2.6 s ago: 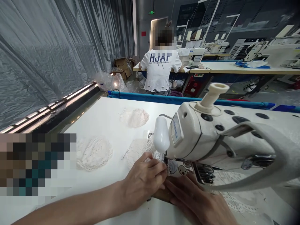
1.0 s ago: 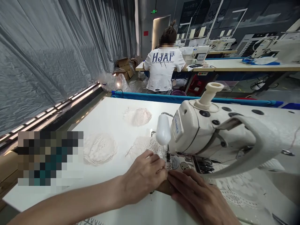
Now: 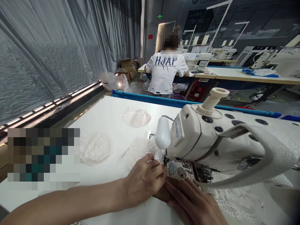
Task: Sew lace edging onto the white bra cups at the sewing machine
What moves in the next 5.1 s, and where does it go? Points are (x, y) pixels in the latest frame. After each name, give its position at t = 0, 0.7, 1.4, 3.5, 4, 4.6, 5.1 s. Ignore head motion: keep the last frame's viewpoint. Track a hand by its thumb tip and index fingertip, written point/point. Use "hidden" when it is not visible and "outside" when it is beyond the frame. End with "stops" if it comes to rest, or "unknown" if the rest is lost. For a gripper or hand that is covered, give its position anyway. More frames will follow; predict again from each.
white lace bra cup: (237, 200) (237, 200) (237, 200) (237, 200) (212, 216) hidden hidden
left hand: (164, 171)/(163, 175) (159, 150)/(156, 151) unknown
right hand: (172, 196)/(163, 182) (175, 189)/(167, 176) unknown

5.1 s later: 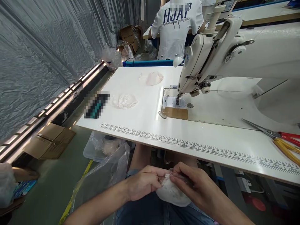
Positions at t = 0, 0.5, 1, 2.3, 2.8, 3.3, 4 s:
white lace bra cup: (171, 189) (171, 190) (169, 193) (158, 190) (161, 197) (164, 197) (166, 199)
white lace bra cup: (174, 193) (173, 192) (177, 204) (160, 193) (163, 199) (166, 200) (168, 201)
left hand: (170, 190)/(184, 183) (167, 186)/(171, 184) (163, 182)/(166, 184) (161, 183)/(159, 186) (161, 200)/(160, 194) (164, 204)/(165, 193) (165, 200)/(166, 196)
right hand: (171, 175)/(176, 183) (177, 188)/(183, 193) (184, 197)/(186, 205) (169, 200)/(165, 188) (168, 199)/(170, 202) (174, 200)/(178, 208) (175, 204)/(179, 212)

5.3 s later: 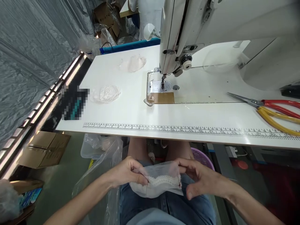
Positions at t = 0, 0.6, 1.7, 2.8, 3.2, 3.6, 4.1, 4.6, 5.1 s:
white lace bra cup: (158, 179) (156, 181) (160, 189) (172, 183) (169, 181) (169, 181) (170, 183) (169, 184) (170, 182)
white lace bra cup: (160, 183) (159, 184) (162, 192) (174, 185) (170, 183) (170, 184) (172, 185) (171, 186) (172, 184)
left hand: (151, 185)/(151, 181) (148, 188)/(147, 185) (162, 199)/(159, 189) (172, 187)/(169, 184) (165, 186)/(165, 179) (163, 184)/(167, 178) (170, 186)/(167, 186) (170, 183)/(166, 186) (166, 185)/(165, 181)
right hand: (184, 197)/(171, 176) (171, 186)/(170, 188) (164, 195)/(173, 197) (174, 192)/(182, 194) (174, 185)/(183, 191) (173, 188)/(183, 191) (173, 189)/(180, 193) (172, 188)/(181, 192) (172, 183)/(183, 189)

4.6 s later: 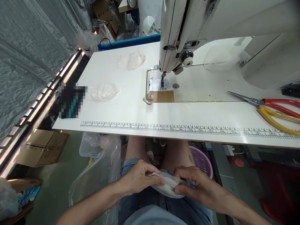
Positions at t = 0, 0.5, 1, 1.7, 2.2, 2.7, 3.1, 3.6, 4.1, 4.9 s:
white lace bra cup: (168, 184) (170, 181) (170, 182) (168, 184) (165, 182) (164, 182) (163, 182) (163, 185) (161, 181) (125, 146)
white lace bra cup: (170, 186) (170, 183) (170, 183) (168, 185) (166, 183) (165, 184) (165, 184) (166, 187) (164, 183) (159, 163)
left hand: (169, 182)/(165, 186) (165, 184)/(163, 180) (168, 184)/(166, 180) (163, 181)/(163, 184) (160, 176)/(162, 178) (160, 176)/(160, 179) (159, 182)/(159, 181) (160, 186)/(158, 180) (160, 180)/(158, 178) (125, 114)/(123, 128)
right hand: (171, 187)/(179, 191) (171, 182)/(181, 188) (169, 184)/(180, 189) (169, 191)/(176, 196) (169, 186)/(175, 191) (170, 188)/(172, 188) (167, 190)/(169, 185) (169, 194)/(174, 194) (170, 188)/(166, 174) (178, 162)/(183, 166)

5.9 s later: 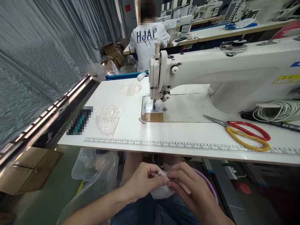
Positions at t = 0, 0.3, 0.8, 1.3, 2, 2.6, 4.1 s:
white lace bra cup: (162, 186) (169, 191) (174, 182) (172, 185) (174, 185) (177, 192) (177, 185)
left hand: (173, 181)/(167, 183) (179, 184)/(171, 187) (178, 181)/(171, 183) (178, 182)/(170, 185) (178, 183)/(171, 187) (174, 187)/(169, 194) (182, 177)/(173, 172)
right hand: (172, 181)/(168, 182) (181, 184)/(183, 193) (218, 195)/(208, 195) (190, 183)/(190, 193) (202, 185)/(201, 193) (179, 196)/(184, 202) (176, 164)/(180, 163)

